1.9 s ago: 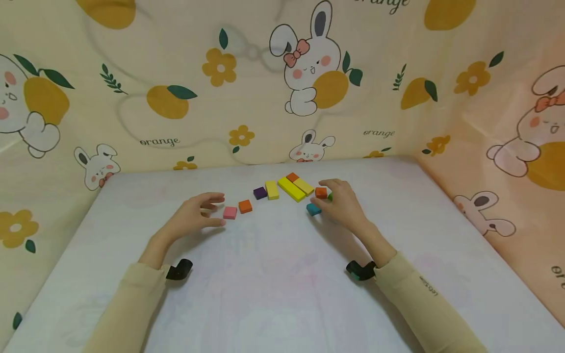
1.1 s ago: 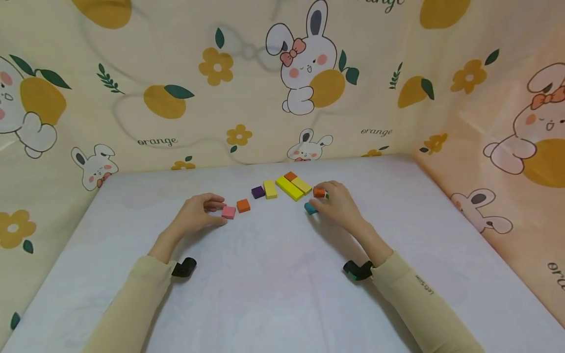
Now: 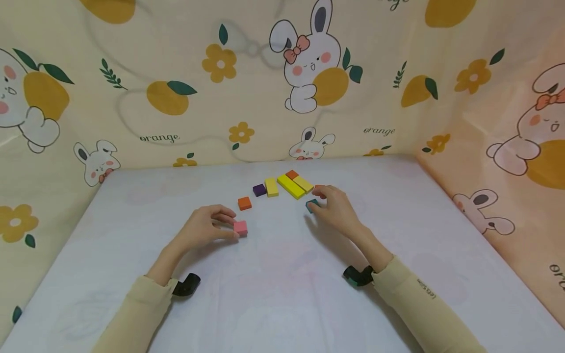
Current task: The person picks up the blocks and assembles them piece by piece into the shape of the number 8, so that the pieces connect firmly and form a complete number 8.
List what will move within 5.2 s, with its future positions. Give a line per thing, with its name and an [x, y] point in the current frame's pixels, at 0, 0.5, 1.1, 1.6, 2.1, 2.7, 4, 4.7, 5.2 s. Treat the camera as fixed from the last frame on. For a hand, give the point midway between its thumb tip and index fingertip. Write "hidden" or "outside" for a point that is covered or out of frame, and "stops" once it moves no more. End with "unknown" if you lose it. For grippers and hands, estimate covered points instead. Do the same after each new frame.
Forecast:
long bright yellow block: [291, 186] [291, 186] [291, 186] [290, 186] [291, 187] [290, 188] [294, 189] [288, 195] [277, 224]
right hand: [315, 199] [307, 193] [307, 187] [304, 191] [303, 191] [302, 192] [307, 190] [307, 197] [295, 222]

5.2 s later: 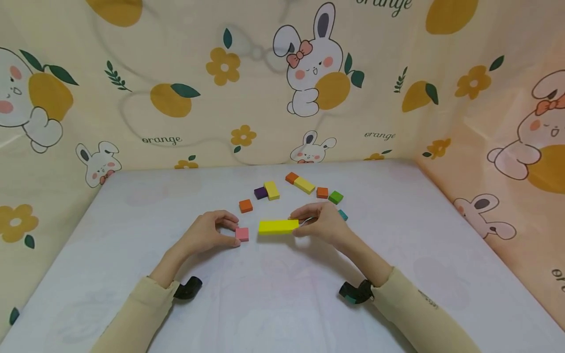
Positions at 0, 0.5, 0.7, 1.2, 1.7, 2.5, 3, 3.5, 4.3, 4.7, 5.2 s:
long bright yellow block: [279, 227] [272, 242] stops
left hand: [245, 232] [245, 231] [245, 230] [245, 230] [246, 230] [246, 231] [246, 231] [246, 231] [246, 231] [241, 225] [242, 206]
right hand: [297, 224] [289, 239] stops

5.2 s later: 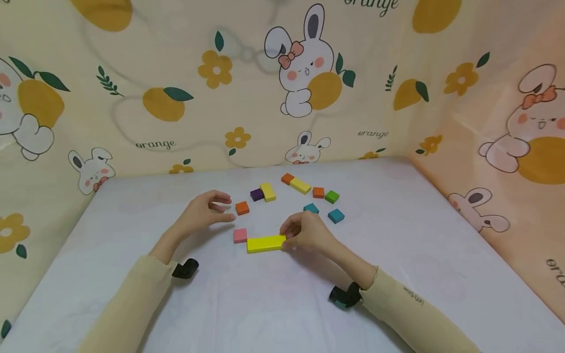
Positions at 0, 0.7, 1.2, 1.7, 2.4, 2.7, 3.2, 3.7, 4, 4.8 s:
orange square block: [242, 208] [242, 207] [242, 207] [242, 207] [241, 207] [238, 202] [238, 234] [237, 254] [237, 255] [241, 258]
left hand: [238, 208] [248, 206] [248, 206] [246, 206] [244, 206] [241, 203] [240, 233] [240, 251] [241, 253] [244, 256]

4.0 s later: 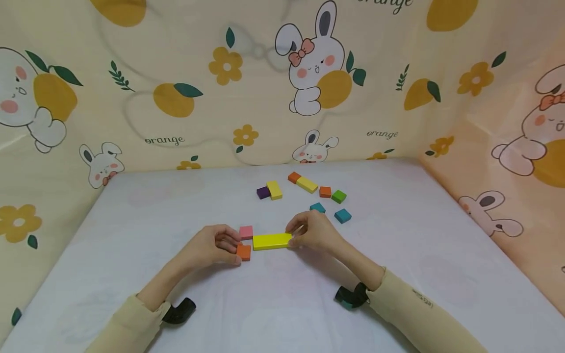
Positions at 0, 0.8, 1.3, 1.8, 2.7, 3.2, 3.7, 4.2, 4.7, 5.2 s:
right hand: [293, 238] [292, 238] [292, 238] [292, 238] [304, 219] [327, 196] [328, 198] [325, 202] [326, 209] [325, 209]

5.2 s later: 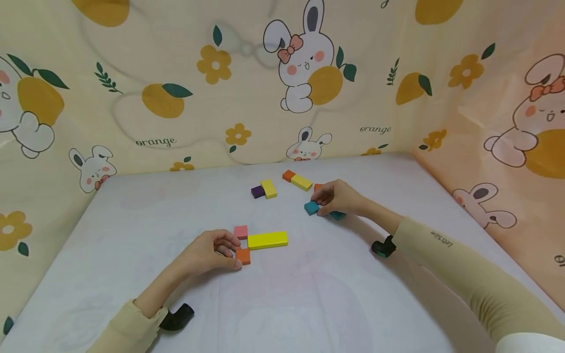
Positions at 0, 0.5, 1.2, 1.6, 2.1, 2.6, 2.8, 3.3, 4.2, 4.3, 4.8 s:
teal square block: [312, 208] [310, 202] [294, 217] [292, 222] [291, 229] stops
right hand: [320, 207] [319, 204] [304, 217] [301, 221] stops

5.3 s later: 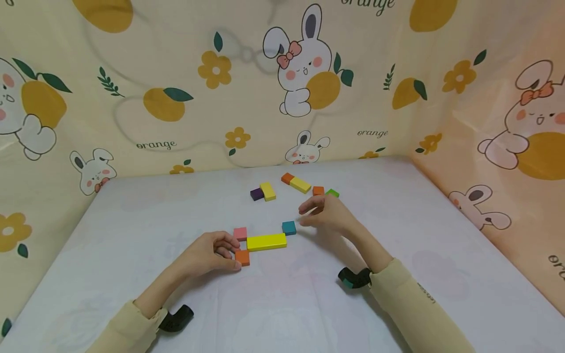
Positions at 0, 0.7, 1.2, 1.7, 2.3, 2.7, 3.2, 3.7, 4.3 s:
teal square block: [338, 213] [338, 213] [338, 213] [336, 215] [335, 215] [334, 215] [334, 216] [308, 235] [296, 250]
right hand: [306, 216] [343, 203] [344, 210] [344, 211] [343, 212] [342, 212] [341, 213] [318, 232] [305, 248]

